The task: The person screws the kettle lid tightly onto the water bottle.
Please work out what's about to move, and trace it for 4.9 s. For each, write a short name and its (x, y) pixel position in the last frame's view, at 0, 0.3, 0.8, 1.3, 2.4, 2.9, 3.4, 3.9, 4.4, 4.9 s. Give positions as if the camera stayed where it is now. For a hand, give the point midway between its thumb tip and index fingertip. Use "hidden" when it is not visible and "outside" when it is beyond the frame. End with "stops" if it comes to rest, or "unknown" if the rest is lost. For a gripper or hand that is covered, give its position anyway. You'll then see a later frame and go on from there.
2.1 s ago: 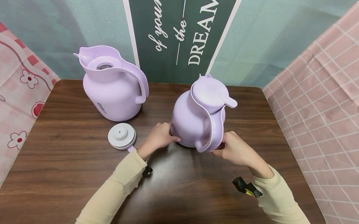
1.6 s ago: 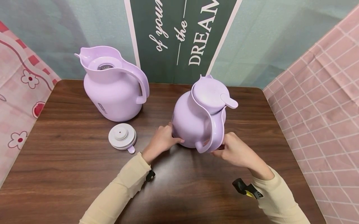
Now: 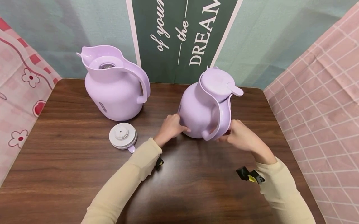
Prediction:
lavender thermos kettle: (205, 108) (206, 103) (206, 96) (207, 88) (207, 81) stops
left hand: (189, 126) (191, 121) (192, 112) (193, 104) (193, 97) (192, 96) (192, 95) (190, 98) (188, 103) (179, 105)
right hand: (222, 138) (223, 132) (222, 124) (222, 113) (221, 103) (220, 101) (220, 101) (220, 103) (220, 105) (220, 113)

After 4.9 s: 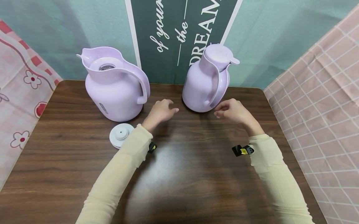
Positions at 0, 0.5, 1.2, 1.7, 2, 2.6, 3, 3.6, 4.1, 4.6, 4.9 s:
lavender thermos kettle: (114, 88) (114, 88) (114, 88) (114, 88) (114, 88) (113, 88) (114, 86) (118, 84) (123, 83) (126, 82) (127, 82)
left hand: (178, 105) (167, 106) (148, 99) (148, 94) (148, 92) (146, 92) (145, 94) (142, 99) (137, 102) (130, 104) (129, 104)
right hand: (220, 113) (211, 121) (203, 125) (200, 128) (199, 130) (199, 130) (199, 128) (200, 128) (200, 129) (194, 127) (191, 125)

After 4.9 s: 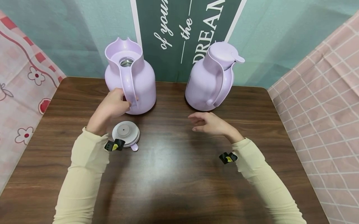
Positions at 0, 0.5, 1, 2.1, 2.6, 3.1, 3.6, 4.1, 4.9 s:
lavender thermos kettle: (130, 80) (133, 81) (138, 85) (153, 94) (162, 98) (171, 102) (176, 105) stops
left hand: (133, 102) (133, 105) (138, 110) (150, 121) (159, 127) (167, 132) (173, 137) (175, 139) (176, 140)
right hand: (194, 124) (194, 126) (191, 124) (190, 117) (190, 114) (194, 114) (199, 117) (201, 119) (202, 120)

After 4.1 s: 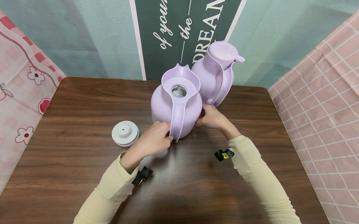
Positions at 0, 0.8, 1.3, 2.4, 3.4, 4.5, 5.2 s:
left hand: (174, 139) (175, 139) (179, 141) (183, 140) (149, 131) (133, 128) (134, 132)
right hand: (200, 118) (201, 120) (202, 120) (205, 127) (185, 142) stops

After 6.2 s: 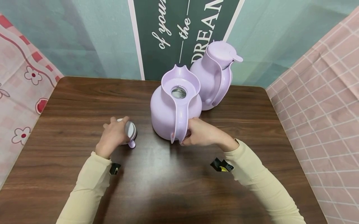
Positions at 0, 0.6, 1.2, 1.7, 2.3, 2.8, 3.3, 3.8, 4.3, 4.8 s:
lavender and white kettle lid: (126, 131) (125, 127) (124, 119) (126, 104) (129, 87) (136, 72) (152, 63) (171, 60) (181, 69) (183, 75)
left hand: (131, 131) (128, 127) (123, 117) (124, 103) (127, 86) (136, 69) (145, 62) (172, 56) (179, 64) (181, 71)

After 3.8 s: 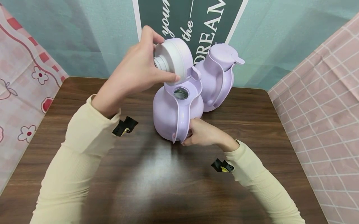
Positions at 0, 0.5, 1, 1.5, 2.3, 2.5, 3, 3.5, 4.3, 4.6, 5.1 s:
lavender and white kettle lid: (174, 62) (184, 70) (185, 76) (185, 79) (183, 80) stops
left hand: (175, 58) (182, 65) (184, 72) (185, 74) (185, 68) (187, 68) (189, 75) (184, 78) stops

